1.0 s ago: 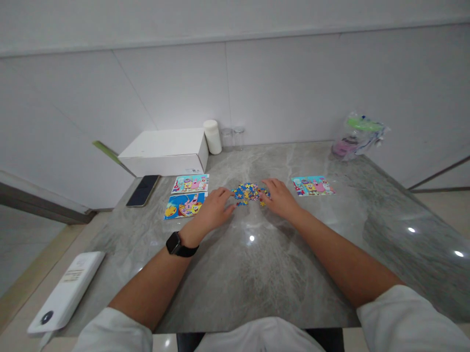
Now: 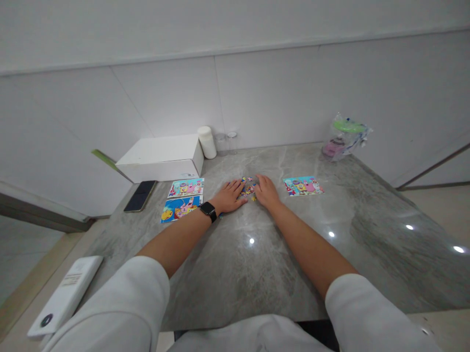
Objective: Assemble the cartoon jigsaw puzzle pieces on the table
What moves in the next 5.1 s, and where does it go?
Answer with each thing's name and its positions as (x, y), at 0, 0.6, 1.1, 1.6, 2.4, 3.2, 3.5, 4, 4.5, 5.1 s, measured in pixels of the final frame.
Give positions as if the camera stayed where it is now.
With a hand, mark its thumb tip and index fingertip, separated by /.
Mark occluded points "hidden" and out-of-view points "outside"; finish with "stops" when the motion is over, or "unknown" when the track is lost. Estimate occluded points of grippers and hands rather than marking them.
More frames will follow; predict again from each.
left hand: (247, 199)/(245, 183) (224, 182)/(227, 182) (227, 188)/(229, 187) (226, 190)/(227, 190) unknown
right hand: (257, 186)/(255, 175) (258, 188)/(253, 181) (257, 187)/(252, 182) (263, 181)/(260, 175) stops

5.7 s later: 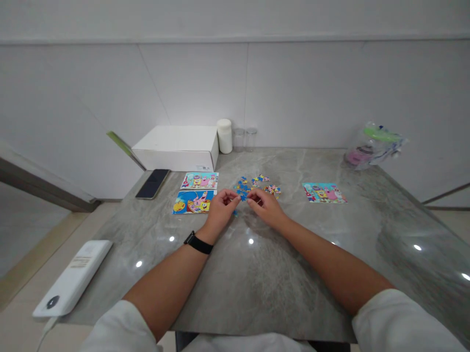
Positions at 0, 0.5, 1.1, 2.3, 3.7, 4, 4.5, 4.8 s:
blue puzzle piece: (243, 198) (247, 199) (248, 200) (264, 210) stops
left hand: (240, 197)/(236, 198) (245, 201)/(241, 201) (246, 202)/(244, 206) (238, 197)/(241, 198) (239, 220)/(236, 216) (239, 218)/(236, 215) (238, 209)/(238, 208) (234, 195)/(231, 207)
right hand: (249, 200)/(247, 199) (251, 200)/(252, 204) (250, 201)/(253, 206) (267, 208)/(269, 212) (266, 211)/(264, 210) (265, 210)/(261, 207) (263, 201)/(260, 198) (262, 194)/(258, 193)

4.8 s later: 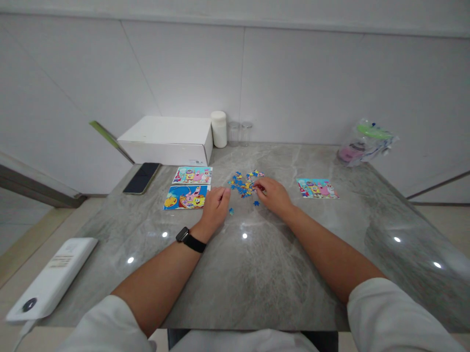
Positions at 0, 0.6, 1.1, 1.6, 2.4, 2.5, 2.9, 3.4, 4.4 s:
yellow and blue puzzle piece: hidden hidden hidden (250, 195) (249, 196) (247, 195) (242, 197) (240, 196) (237, 202)
left hand: (228, 190)/(225, 202) (225, 188)/(223, 201) (240, 202)/(241, 195) (239, 202)/(240, 195) (240, 199)/(242, 192) (241, 200)/(241, 192) (240, 199)/(239, 200) (236, 195)/(236, 198) (226, 188)/(229, 192)
right hand: (257, 189)/(253, 188) (245, 203)/(240, 199) (260, 192)/(250, 192) (251, 197)/(249, 192) (251, 198)/(249, 197) (250, 197)/(247, 197) (244, 198)/(242, 197) (244, 197)/(243, 194) (240, 207)/(238, 203)

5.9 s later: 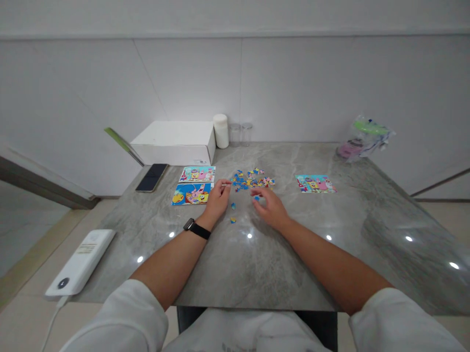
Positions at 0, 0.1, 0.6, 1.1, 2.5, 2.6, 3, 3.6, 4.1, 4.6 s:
left hand: (230, 186)/(232, 185) (229, 185)/(231, 186) (237, 186)/(236, 187) (249, 184)/(247, 182) (234, 199)/(237, 197) (235, 200)/(238, 198) (240, 207)/(242, 205) (241, 209)/(241, 208) (244, 204)/(242, 206) (239, 196)/(236, 200)
right hand: (255, 201)/(252, 194) (271, 185)/(272, 176) (276, 181)/(274, 178) (277, 182)/(272, 178) (245, 209)/(242, 203) (244, 209)/(243, 203) (246, 207)/(245, 206) (245, 209)/(245, 208) (247, 201)/(248, 204) (250, 200)/(248, 203)

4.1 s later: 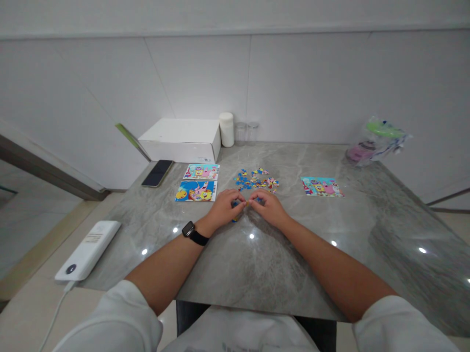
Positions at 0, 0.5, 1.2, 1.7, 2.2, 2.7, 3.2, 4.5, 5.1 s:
yellow puzzle piece: (247, 201) (243, 195) (236, 194) (234, 214) stops
left hand: (246, 204)/(244, 205) (241, 194)/(238, 198) (234, 195)/(232, 199) (233, 222)/(229, 209) (234, 223)/(229, 211) (234, 222)/(230, 212) (234, 220)/(230, 211) (232, 192)/(226, 204) (234, 196)/(238, 196)
right hand: (250, 200)/(250, 203) (252, 199)/(250, 203) (237, 195)/(237, 196) (236, 214)/(234, 214) (236, 214)/(234, 214) (237, 213)/(237, 214) (243, 205)/(241, 206) (242, 206)/(239, 204) (284, 174)/(282, 174)

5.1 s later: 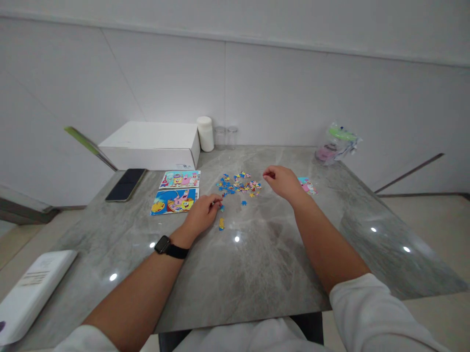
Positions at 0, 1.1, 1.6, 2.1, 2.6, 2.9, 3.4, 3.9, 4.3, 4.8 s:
blue patterned puzzle piece: hidden hidden (260, 183) (265, 182) (247, 180) (224, 200) (225, 202) (264, 182) (257, 201) (258, 202)
right hand: (265, 177)/(263, 178) (268, 181)/(264, 180) (262, 183)/(260, 183) (267, 184)/(266, 183) (247, 184)/(245, 183) (227, 202)/(223, 199) (226, 202)/(226, 204) (267, 182)/(266, 185) (259, 199)/(257, 201) (258, 205)/(256, 202)

